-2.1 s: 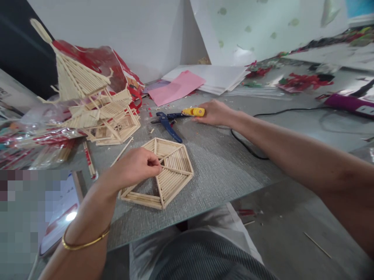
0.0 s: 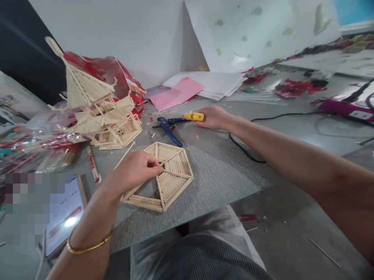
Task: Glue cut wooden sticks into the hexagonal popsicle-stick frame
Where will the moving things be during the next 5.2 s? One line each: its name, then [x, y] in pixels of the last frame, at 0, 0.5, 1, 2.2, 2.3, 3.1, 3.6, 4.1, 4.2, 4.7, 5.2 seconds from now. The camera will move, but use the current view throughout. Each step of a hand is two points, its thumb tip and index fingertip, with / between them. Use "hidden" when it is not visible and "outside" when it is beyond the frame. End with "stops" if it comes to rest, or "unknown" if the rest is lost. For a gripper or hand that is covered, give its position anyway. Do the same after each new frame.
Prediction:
yellow hot glue gun: [196, 117] [212, 110] [221, 111] stops
blue-handled cutters: [168, 127] [168, 127] [168, 127] [168, 127] [168, 127] [168, 127] [164, 119] [174, 117] [173, 117] [169, 109] [169, 109]
long thin wooden stick: [123, 157] [123, 157] [123, 157] [123, 157] [123, 157] [123, 157] [113, 158] [120, 156] [117, 155] [152, 124] [155, 135]
left hand: [160, 168]/[155, 177] [147, 149]/[147, 153] [140, 147]/[143, 153] [135, 145]/[139, 147] [134, 145]/[139, 147] [133, 176]/[134, 174] [106, 164]/[110, 163] [109, 168]/[115, 168] [109, 167]/[113, 169] [135, 157]/[134, 155] [133, 194]/[133, 186]
right hand: [194, 124]/[199, 121] [214, 119]/[216, 114] [176, 143]/[173, 146] [222, 121]/[222, 123] [222, 121]/[222, 123] [187, 146]/[185, 149] [168, 133]/[170, 127] [182, 117]/[183, 115] [179, 113]/[178, 111] [171, 125]/[173, 130] [173, 134]/[176, 139]

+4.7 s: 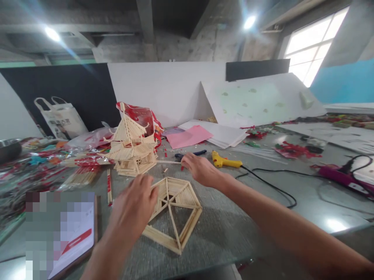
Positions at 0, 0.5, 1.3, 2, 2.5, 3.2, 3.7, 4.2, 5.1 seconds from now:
long thin wooden stick: [169, 163] [169, 171] [178, 171] [176, 170] [176, 169] [176, 174] [179, 195] [176, 211] [170, 220]
left hand: [152, 189]/[151, 186] [138, 227]/[138, 218] [141, 197]/[139, 198] [163, 174]/[162, 180] [147, 171]/[146, 177] [159, 177]/[162, 179] [167, 184]/[166, 192] [158, 177]/[160, 177] [164, 183]/[166, 185]
right hand: [184, 166]/[184, 170] [183, 173]/[184, 178] [191, 180]/[191, 180] [193, 171]/[195, 175] [192, 169]/[192, 172] [190, 173]/[190, 177] [191, 195]/[201, 194] [190, 205]/[189, 206] [183, 215]/[182, 219]

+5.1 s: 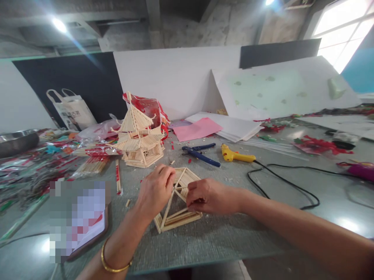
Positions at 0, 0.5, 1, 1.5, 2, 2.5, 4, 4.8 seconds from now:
long thin wooden stick: [178, 212] [181, 212] [188, 209] [187, 211] [186, 210] [187, 210] [192, 189] [213, 186]
left hand: [173, 175]/[175, 177] [177, 205]/[180, 210] [176, 211]/[179, 216] [176, 211]/[181, 216] [176, 211]/[181, 217] [176, 211]/[181, 217] [188, 191]/[191, 196] [187, 187]/[187, 191]
right hand: [192, 208]/[190, 212] [194, 209]/[190, 212] [198, 201]/[197, 204] [199, 206]/[198, 211] [199, 206]/[197, 213] [199, 205]/[198, 213] [200, 190]/[196, 195] [212, 156]/[209, 156]

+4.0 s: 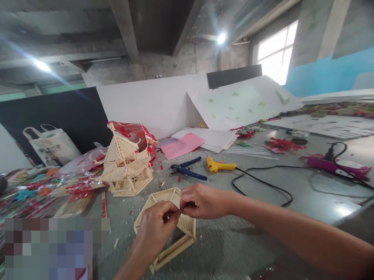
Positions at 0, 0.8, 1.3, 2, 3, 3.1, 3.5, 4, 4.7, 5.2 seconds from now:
blue-handled cutters: [185, 169] [185, 170] [186, 170] [179, 177] [175, 188] [174, 188] [174, 189] [175, 188] [176, 179] [170, 181]
long thin wooden stick: [180, 210] [198, 202] [167, 171] [155, 166] [163, 167] [163, 167] [163, 167] [163, 165] [164, 168] [161, 173]
left hand: [176, 213]/[180, 217] [174, 209]/[175, 213] [151, 190]/[152, 192] [142, 187]/[144, 188] [149, 187]/[151, 189] [149, 187]/[151, 189] [151, 187]/[152, 189] [153, 185]/[155, 187] [157, 181]/[159, 183] [153, 186]/[154, 187]
right hand: [187, 210]/[184, 215] [195, 171]/[193, 172] [186, 176]/[188, 167] [189, 188]/[184, 181] [185, 200]/[182, 194] [185, 200]/[182, 194] [184, 199]/[183, 194] [186, 198]/[184, 193] [181, 188]/[185, 189] [173, 190]/[179, 189]

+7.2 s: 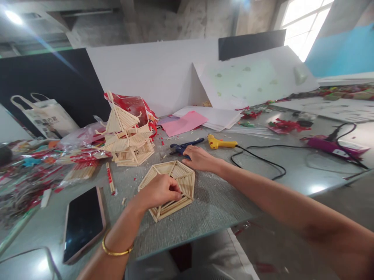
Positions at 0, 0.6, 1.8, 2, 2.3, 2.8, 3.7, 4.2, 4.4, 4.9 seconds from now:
blue-handled cutters: [183, 148] [183, 148] [180, 144] [180, 138] [181, 133] [181, 136] [174, 151] [172, 152] stops
short cut wooden stick piece: [181, 194] [181, 195] [162, 158] [161, 159] [158, 159] [152, 159] [150, 154] [153, 154] stops
left hand: [179, 197]/[180, 199] [180, 199]/[180, 202] [162, 161]/[162, 164] [162, 160]/[162, 164] [158, 159]/[159, 163] [152, 155]/[154, 158] [150, 154]/[149, 154] [153, 155]/[152, 155] stops
right hand: [184, 160]/[184, 157] [183, 157]/[184, 154] [179, 147]/[184, 149] [177, 138]/[183, 145] [176, 139]/[181, 143] [182, 145]/[184, 141] [172, 158]/[180, 154] [170, 160]/[178, 155] [169, 161]/[178, 156] [169, 162]/[178, 158]

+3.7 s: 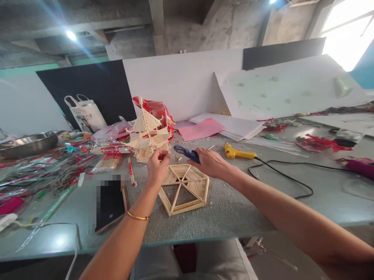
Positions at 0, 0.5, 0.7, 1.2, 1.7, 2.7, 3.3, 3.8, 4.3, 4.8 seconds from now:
right hand: [189, 161]/[196, 158] [187, 163]/[194, 159] [186, 163]/[194, 160] [185, 164]/[194, 162] [185, 165]/[194, 163] [183, 163]/[194, 164] [183, 163]/[193, 163] [182, 161]/[193, 160] [185, 162]/[193, 161] [184, 163]/[191, 164]

